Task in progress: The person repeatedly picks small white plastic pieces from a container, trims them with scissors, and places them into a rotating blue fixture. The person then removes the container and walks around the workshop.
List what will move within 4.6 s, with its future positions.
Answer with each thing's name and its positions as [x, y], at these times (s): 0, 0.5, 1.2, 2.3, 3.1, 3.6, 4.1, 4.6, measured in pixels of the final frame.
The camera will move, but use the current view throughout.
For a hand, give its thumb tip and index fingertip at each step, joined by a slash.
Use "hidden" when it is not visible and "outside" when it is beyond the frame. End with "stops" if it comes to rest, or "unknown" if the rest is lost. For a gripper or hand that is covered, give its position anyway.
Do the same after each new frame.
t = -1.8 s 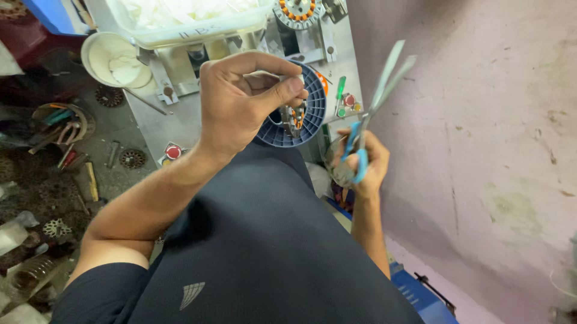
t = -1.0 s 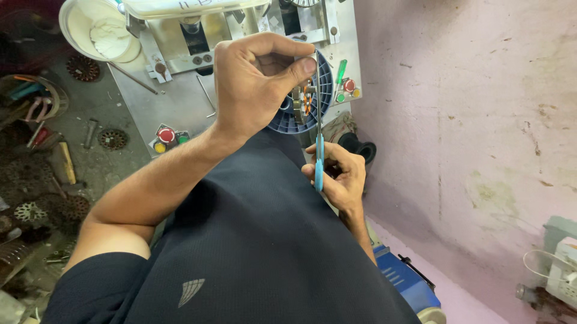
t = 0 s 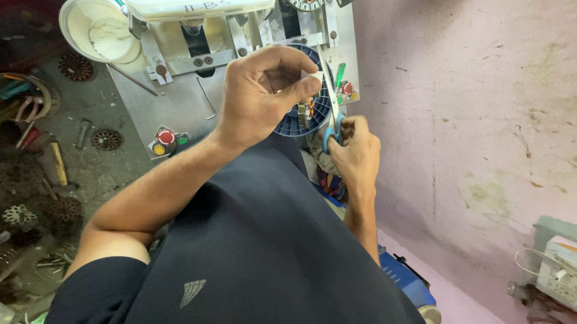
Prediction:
blue-handled scissors: [334, 106] [330, 79] [330, 79] [330, 79] [330, 79] [330, 79] [298, 103] [301, 109]
copper-wound stator with shaft: [306, 108] [306, 108] [306, 108] [313, 87] [313, 91] [310, 90] [286, 101] [286, 101]
small white plastic piece: [316, 78] [317, 117] [315, 115] [312, 92] [312, 95] hidden hidden hidden
left hand: [319, 82]/[316, 70] [314, 118]/[309, 110] [313, 120]/[313, 116] [303, 100]/[304, 87] [299, 96]/[302, 88] [299, 95]/[298, 89] outside outside
right hand: [324, 130]/[341, 124] [323, 119]/[329, 114] [316, 121]/[320, 119] [314, 92]/[316, 87] [317, 97]/[320, 89] [310, 97]/[312, 87] [301, 136]/[313, 123] [305, 140]/[314, 124]

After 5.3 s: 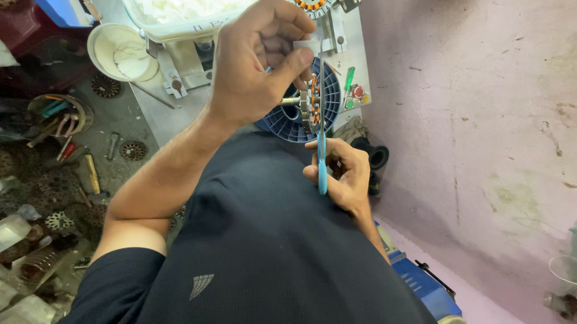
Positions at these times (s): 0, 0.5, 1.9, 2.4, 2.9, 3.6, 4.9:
blue-handled scissors: [322, 124] [318, 123] [319, 129] [324, 104] [331, 101] stops
copper-wound stator with shaft: [309, 103] [309, 103] [309, 103] [309, 103] [309, 103] [309, 103] [320, 98]
small white plastic piece: [307, 47] [309, 45] [302, 58] [312, 95] [322, 121] [321, 127] [329, 104]
left hand: [310, 49]/[308, 30] [306, 45]/[305, 37] [297, 58]/[297, 53] [307, 93]/[309, 88] [315, 117]/[310, 113] [313, 132]/[314, 127] [331, 146]/[326, 72]
right hand: [303, 170]/[311, 145] [302, 164]/[308, 144] [306, 173]/[314, 155] [319, 142]/[322, 128] [329, 125]/[341, 114] [322, 132]/[326, 129] [330, 108]/[333, 95]

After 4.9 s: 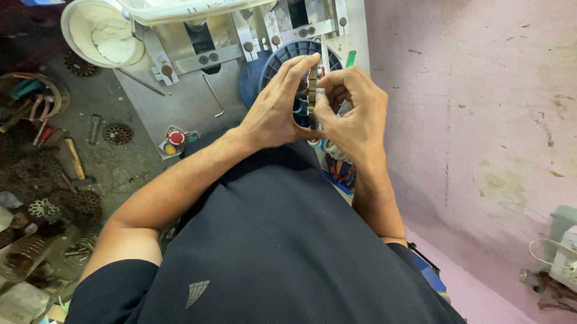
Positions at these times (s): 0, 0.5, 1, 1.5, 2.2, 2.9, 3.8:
blue-handled scissors: [325, 67] [325, 67] [322, 98] [331, 116] [313, 108] [313, 105] [324, 73]
copper-wound stator with shaft: [314, 92] [314, 89] [297, 93] stops
small white plastic piece: hidden hidden hidden hidden [303, 17] [299, 20] [305, 91]
left hand: [324, 134]/[316, 56] [306, 92]/[309, 81] unknown
right hand: [322, 95]/[325, 81] [320, 92]/[322, 84] [307, 138]/[324, 122] [321, 142]/[328, 131] [293, 154]/[298, 126] [297, 151]/[303, 129] [315, 112]/[312, 92]

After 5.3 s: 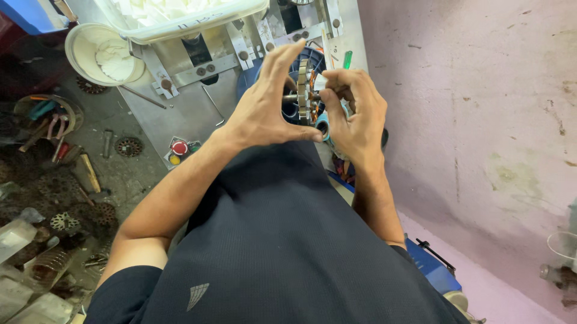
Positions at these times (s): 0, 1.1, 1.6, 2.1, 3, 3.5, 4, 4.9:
blue-handled scissors: [328, 65] [328, 65] [328, 65] [328, 65] [307, 94] [304, 91] [310, 104] [469, 263]
copper-wound stator with shaft: [307, 92] [310, 83] [306, 91] [305, 97] [337, 78] stops
small white plastic piece: [320, 83] [318, 92] [315, 93] [310, 95] hidden hidden hidden hidden
left hand: [319, 139]/[303, 50] [310, 115]/[306, 87] [298, 96]/[302, 88] [296, 98]/[300, 91] outside [159, 4]/outside unknown
right hand: [323, 90]/[327, 74] [320, 94]/[323, 86] [321, 93]/[323, 87] [312, 96]/[316, 91] [299, 138]/[308, 119] [303, 124]/[313, 106] [312, 128]/[315, 117] [406, 280]/[381, 241]

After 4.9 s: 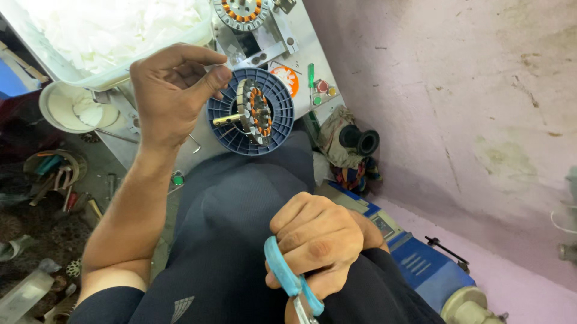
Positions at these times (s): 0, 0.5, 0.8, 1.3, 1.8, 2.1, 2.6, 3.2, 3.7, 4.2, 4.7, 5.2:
blue-handled scissors: [298, 299] [291, 148] [276, 141] [278, 139] [287, 123] [270, 102] [268, 111] stops
small white plastic piece: [228, 65] [236, 81] [246, 67] [253, 71] [254, 77] [263, 114] [283, 136] [274, 143] [266, 139] [258, 115] [266, 118] [261, 120]
left hand: [228, 69]/[221, 57] [240, 82]/[234, 67] [251, 70]/[243, 57] [255, 74]/[252, 62] [257, 83]/[251, 72] [267, 119]/[267, 103] [276, 140]/[275, 135] [267, 150]/[266, 145] [261, 144]/[261, 138] [274, 149]/[254, 88] [255, 131]/[250, 96] [249, 123]/[251, 115]
right hand: [299, 311]/[277, 271] [276, 197]/[274, 164] [268, 184]/[273, 165] [269, 180]/[276, 164] [281, 153]/[294, 144] [278, 139]/[285, 127] [288, 139]/[291, 135] [279, 149]/[282, 143] [271, 138]/[271, 127] [262, 117]/[260, 110] [268, 124]/[268, 109] [264, 123]/[263, 114]

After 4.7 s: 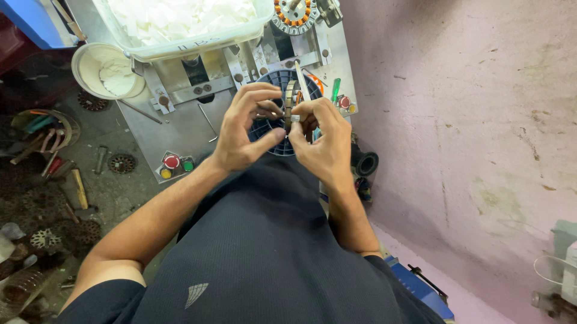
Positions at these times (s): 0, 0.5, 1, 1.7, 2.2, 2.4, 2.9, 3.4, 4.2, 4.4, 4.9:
blue-handled scissors: [306, 95] [306, 95] [276, 115] [293, 129] [312, 124] [319, 123] [302, 132] [292, 120] [303, 117] [304, 113] [312, 102]
copper-wound stator with shaft: [291, 110] [288, 117] [271, 109] stops
small white plastic piece: hidden hidden hidden hidden hidden hidden [239, 31] [279, 44] [279, 49] [284, 75] [298, 135]
left hand: [281, 130]/[281, 94] [277, 122]/[279, 114] [176, 23]/[160, 9] [186, 27]/[176, 15] [178, 4]/outside [185, 4]/outside [247, 47]/[236, 20] [284, 47]/[281, 35] [284, 54]/[281, 43] [294, 80]/[290, 68] [300, 118]/[304, 103]
right hand: [296, 124]/[298, 109] [291, 122]/[292, 114] [286, 151]/[296, 136] [292, 159]/[303, 155] [301, 157]/[308, 148] [303, 167]/[307, 154] [289, 176]/[294, 158] [277, 163]/[283, 144] [288, 151]/[295, 139] [298, 136]/[311, 124] [302, 144]/[305, 133]

